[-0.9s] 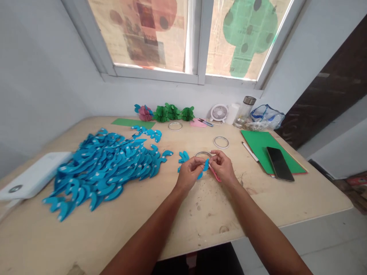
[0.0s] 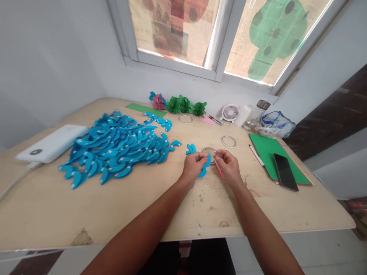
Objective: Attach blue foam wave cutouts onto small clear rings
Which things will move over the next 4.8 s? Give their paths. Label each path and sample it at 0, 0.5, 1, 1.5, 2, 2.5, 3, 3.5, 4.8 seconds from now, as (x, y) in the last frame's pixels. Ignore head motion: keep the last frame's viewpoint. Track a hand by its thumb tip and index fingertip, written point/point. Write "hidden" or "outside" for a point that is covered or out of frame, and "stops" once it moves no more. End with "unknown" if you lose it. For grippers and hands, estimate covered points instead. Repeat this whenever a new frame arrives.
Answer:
blue foam wave cutout chain: (206, 166) (205, 167) (206, 168) (207, 168) (206, 168) (206, 158) (206, 157) (205, 164) (205, 165)
left hand: (209, 160)/(209, 161) (208, 159)/(210, 160) (209, 159)/(210, 159) (208, 159)/(210, 159) (207, 158)/(210, 160) (202, 158)/(205, 161) (202, 157)/(204, 158) (205, 158)/(209, 157) (205, 158)/(208, 160)
right hand: (216, 157)/(215, 154) (213, 159)/(210, 160) (212, 160)/(209, 159) (213, 160)/(209, 158) (213, 161)/(209, 159) (210, 162)/(205, 159) (212, 161)/(207, 156) (212, 161)/(208, 158) (212, 162)/(207, 159)

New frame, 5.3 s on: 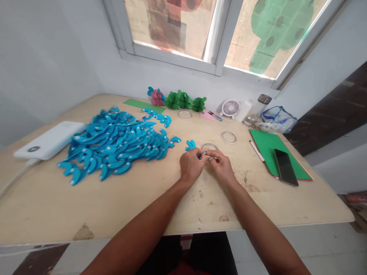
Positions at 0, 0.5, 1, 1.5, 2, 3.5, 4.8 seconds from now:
blue foam wave cutout chain: (205, 155) (204, 159) (205, 161) (205, 162) (205, 155) (208, 163) (213, 151)
left hand: (202, 155)/(204, 158) (202, 152)/(206, 153) (205, 154)/(208, 152) (206, 154)/(208, 154) (203, 154)/(204, 158) (211, 154)/(212, 153) (214, 152)/(213, 147)
right hand: (209, 159)/(204, 156) (212, 158)/(207, 153) (212, 158)/(208, 154) (212, 158)/(207, 155) (210, 160)/(205, 155) (216, 152)/(217, 155) (216, 155)/(213, 157)

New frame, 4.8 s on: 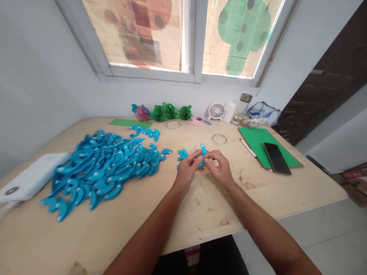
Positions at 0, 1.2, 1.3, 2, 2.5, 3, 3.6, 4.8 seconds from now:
left hand: (204, 156)/(203, 152) (204, 160)/(204, 153) (203, 161)/(203, 153) (202, 162)/(199, 153) (205, 164)/(204, 165) (204, 163)/(203, 164) (202, 163)/(201, 164) (201, 161)/(200, 163)
right hand: (206, 160)/(203, 162) (213, 155)/(212, 157) (213, 155)/(211, 157) (206, 159)/(204, 160) (207, 158)/(206, 159) (206, 160)/(203, 161) stops

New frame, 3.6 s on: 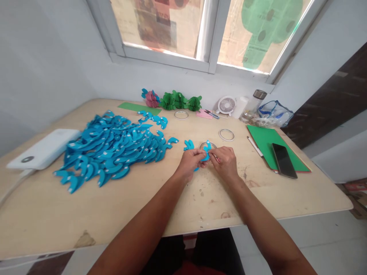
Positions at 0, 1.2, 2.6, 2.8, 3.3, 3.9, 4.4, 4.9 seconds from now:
blue foam wave cutout chain: (206, 152) (208, 151) (207, 149) (209, 148) (213, 148) (207, 145) (209, 146) (215, 152)
left hand: (209, 155)/(207, 156) (208, 154)/(207, 155) (208, 154)/(207, 155) (210, 154)/(208, 155) (210, 156)/(209, 157) (208, 152)/(206, 153) (209, 154)/(207, 155) (215, 159)/(215, 158)
right hand: (210, 154)/(208, 157) (211, 153)/(209, 156) (214, 151)/(211, 152) (213, 152)/(212, 155) (217, 149)/(216, 153) (220, 153)/(216, 151) stops

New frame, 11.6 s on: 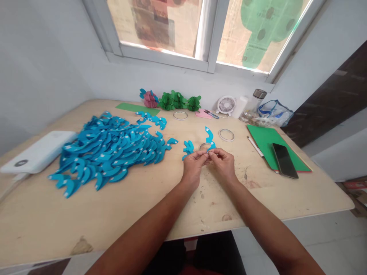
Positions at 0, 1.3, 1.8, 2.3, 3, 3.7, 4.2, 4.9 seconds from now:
blue foam wave cutout chain: (210, 141) (206, 141) (203, 142) (207, 139) stops
left hand: (211, 154)/(209, 153) (203, 154)/(202, 151) (203, 152)/(201, 149) (205, 152)/(205, 151) (207, 152)/(207, 152) (206, 153)/(205, 152) stops
right hand: (209, 153)/(207, 154) (208, 158)/(200, 152) (211, 156)/(205, 145) (209, 155)/(205, 151) (209, 155)/(206, 152) (208, 156)/(204, 151) (209, 158)/(202, 152) (212, 156)/(205, 149)

